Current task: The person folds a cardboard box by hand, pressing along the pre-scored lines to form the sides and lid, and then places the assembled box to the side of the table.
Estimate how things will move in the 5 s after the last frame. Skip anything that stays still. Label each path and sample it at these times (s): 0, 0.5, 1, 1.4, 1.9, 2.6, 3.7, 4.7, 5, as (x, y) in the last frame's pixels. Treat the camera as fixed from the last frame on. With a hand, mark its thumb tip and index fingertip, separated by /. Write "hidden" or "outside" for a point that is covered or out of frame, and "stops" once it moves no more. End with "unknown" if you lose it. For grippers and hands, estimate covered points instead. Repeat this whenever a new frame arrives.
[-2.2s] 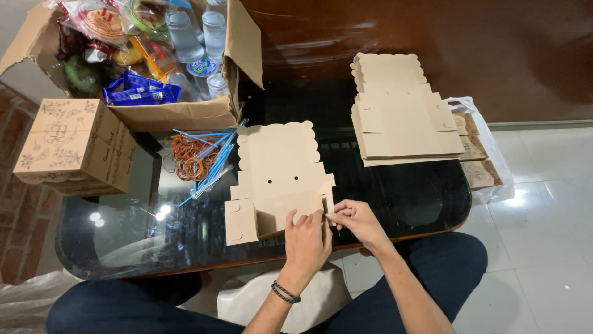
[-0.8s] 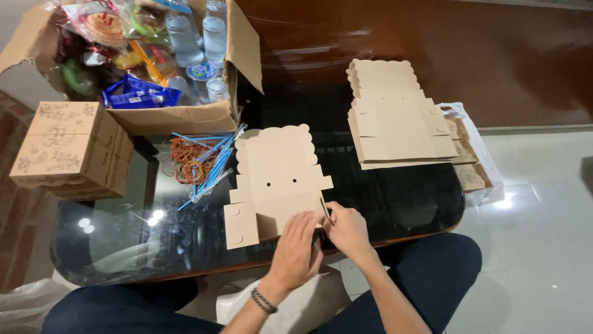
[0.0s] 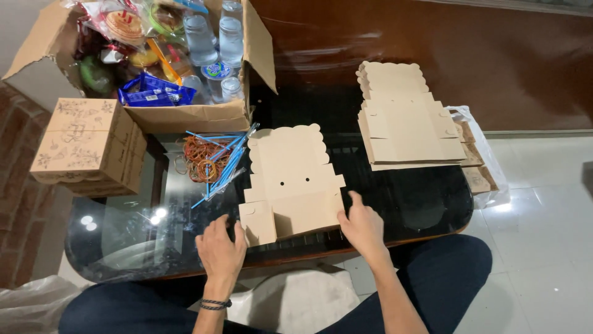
brown cardboard box with scalloped lid: (293, 187) (293, 187) (297, 189) (311, 187) stops
left hand: (237, 226)/(227, 218) (242, 226)/(223, 210) (257, 227)/(239, 210) (269, 231)/(268, 226) (274, 233)/(278, 243) (283, 235)/(284, 245) (284, 234)/(287, 242) (287, 234)/(292, 242) (285, 235)/(289, 238)
right hand: (342, 209)/(352, 193) (270, 245)/(275, 216) (296, 233)/(304, 210) (313, 230)/(322, 210) (297, 236)/(296, 230) (292, 240)/(290, 236) (293, 241)/(290, 238) (290, 242)/(292, 231) (291, 240)/(288, 233)

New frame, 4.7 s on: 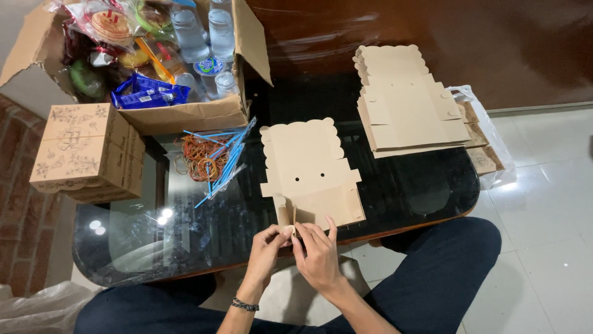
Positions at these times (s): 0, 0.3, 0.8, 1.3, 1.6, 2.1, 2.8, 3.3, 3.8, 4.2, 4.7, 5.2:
brown cardboard box with scalloped lid: (309, 183) (310, 182) (307, 184) (304, 185) (304, 184) (297, 184) (298, 182) (297, 184) (298, 183) (299, 182) (302, 181) (306, 180)
left hand: (291, 229)/(296, 236) (289, 230)/(293, 233) (287, 230)/(293, 233) (282, 225)/(283, 225) (281, 224)/(282, 225) (274, 231)/(264, 247) (258, 213)/(249, 239) (248, 198)/(257, 203) (282, 193)/(247, 168) (283, 187)/(251, 163) (269, 164)/(262, 161) (272, 167)/(272, 170)
right hand: (294, 237)/(295, 225) (295, 235)/(292, 228) (291, 239)/(290, 236) (285, 253)/(285, 228) (294, 251)/(292, 235) (319, 224)/(315, 209) (349, 178)/(361, 168) (335, 197)/(357, 170) (328, 199)/(359, 176) (333, 199)/(345, 169) (339, 206)/(324, 181) (341, 202)/(335, 172)

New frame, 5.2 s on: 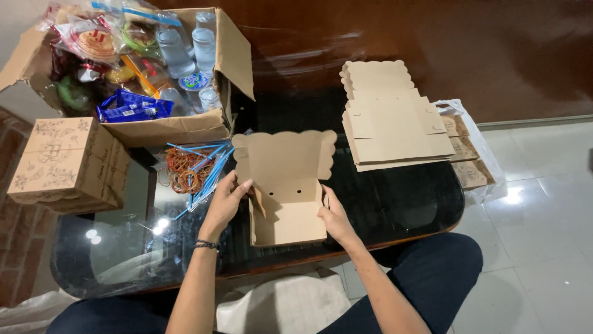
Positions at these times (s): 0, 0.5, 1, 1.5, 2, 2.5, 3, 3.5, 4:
left hand: (251, 180)/(251, 184) (250, 183)/(247, 182) (309, 204)/(306, 205) (313, 204)/(315, 213) stops
right hand: (320, 216)/(316, 186) (312, 216)/(310, 197) (309, 214)/(306, 194) (307, 208)/(303, 200) (319, 210)/(319, 209) (324, 205)/(320, 212) stops

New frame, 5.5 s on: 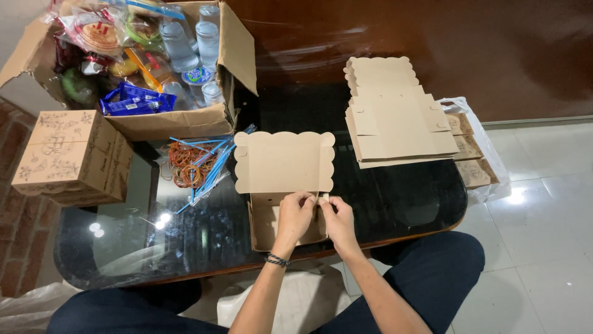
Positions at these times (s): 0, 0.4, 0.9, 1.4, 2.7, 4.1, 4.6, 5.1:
brown cardboard box with scalloped lid: (285, 192) (286, 192) (288, 192) (287, 194) (290, 198) (282, 199) (282, 199) (280, 205)
left hand: (313, 197)/(317, 197) (318, 204)/(319, 198) (312, 209)/(316, 207) (296, 214)/(298, 203) (243, 218)/(249, 224) (246, 216)/(247, 227) (247, 218)/(247, 230) (253, 218)/(244, 226)
right hand: (323, 200)/(319, 206) (322, 202)/(320, 211) (319, 202)/(326, 215) (324, 204)/(328, 214) (259, 213)/(256, 215) (256, 216)/(248, 211) (255, 218)/(248, 212) (254, 222)/(250, 224)

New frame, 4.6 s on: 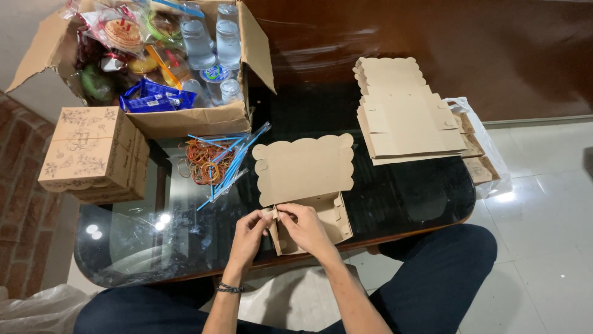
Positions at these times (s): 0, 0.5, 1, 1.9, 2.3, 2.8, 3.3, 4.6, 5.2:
brown cardboard box with scalloped lid: (307, 195) (304, 200) (305, 200) (294, 192) (304, 191) (306, 211) (311, 220) (311, 230) (307, 224)
left hand: (271, 214)/(272, 226) (277, 214)/(267, 222) (273, 215)/(266, 219) (272, 210)/(263, 228) (268, 182)/(252, 161) (264, 188)/(264, 170) (263, 192)/(274, 194) (270, 203)/(272, 197) (263, 199)/(267, 196)
right hand: (282, 213)/(274, 207) (280, 217)/(275, 219) (283, 213)/(280, 220) (352, 181)/(354, 176) (340, 161)/(345, 137) (339, 179)/(336, 165) (340, 179)/(335, 182) (274, 202)/(282, 202) (325, 193)/(327, 193)

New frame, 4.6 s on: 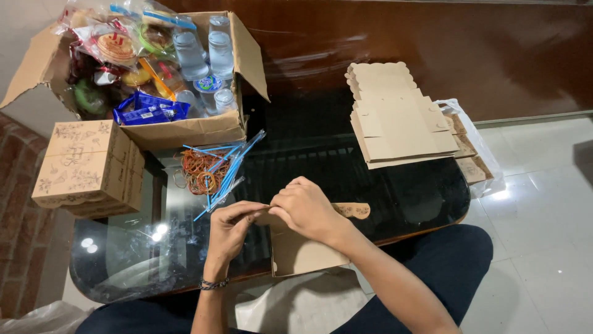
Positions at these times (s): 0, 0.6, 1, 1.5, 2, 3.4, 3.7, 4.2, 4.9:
brown cardboard box with scalloped lid: (306, 237) (301, 231) (300, 230) (303, 220) (309, 224) (316, 206) stops
left hand: (263, 211)/(266, 205) (256, 207)/(260, 204) (252, 207)/(256, 205) (260, 209)/(259, 207) (263, 211)/(266, 210) (261, 207)/(265, 206) (263, 209)/(267, 212) (265, 211)/(272, 211) (270, 211)/(270, 210)
right hand: (268, 210)/(276, 210) (318, 199)/(320, 198) (339, 195)/(338, 196) (353, 191)/(365, 182) (273, 202)/(279, 219) (279, 211)/(277, 210) (278, 212)/(278, 212) (278, 212)/(280, 213) (277, 214)/(281, 216)

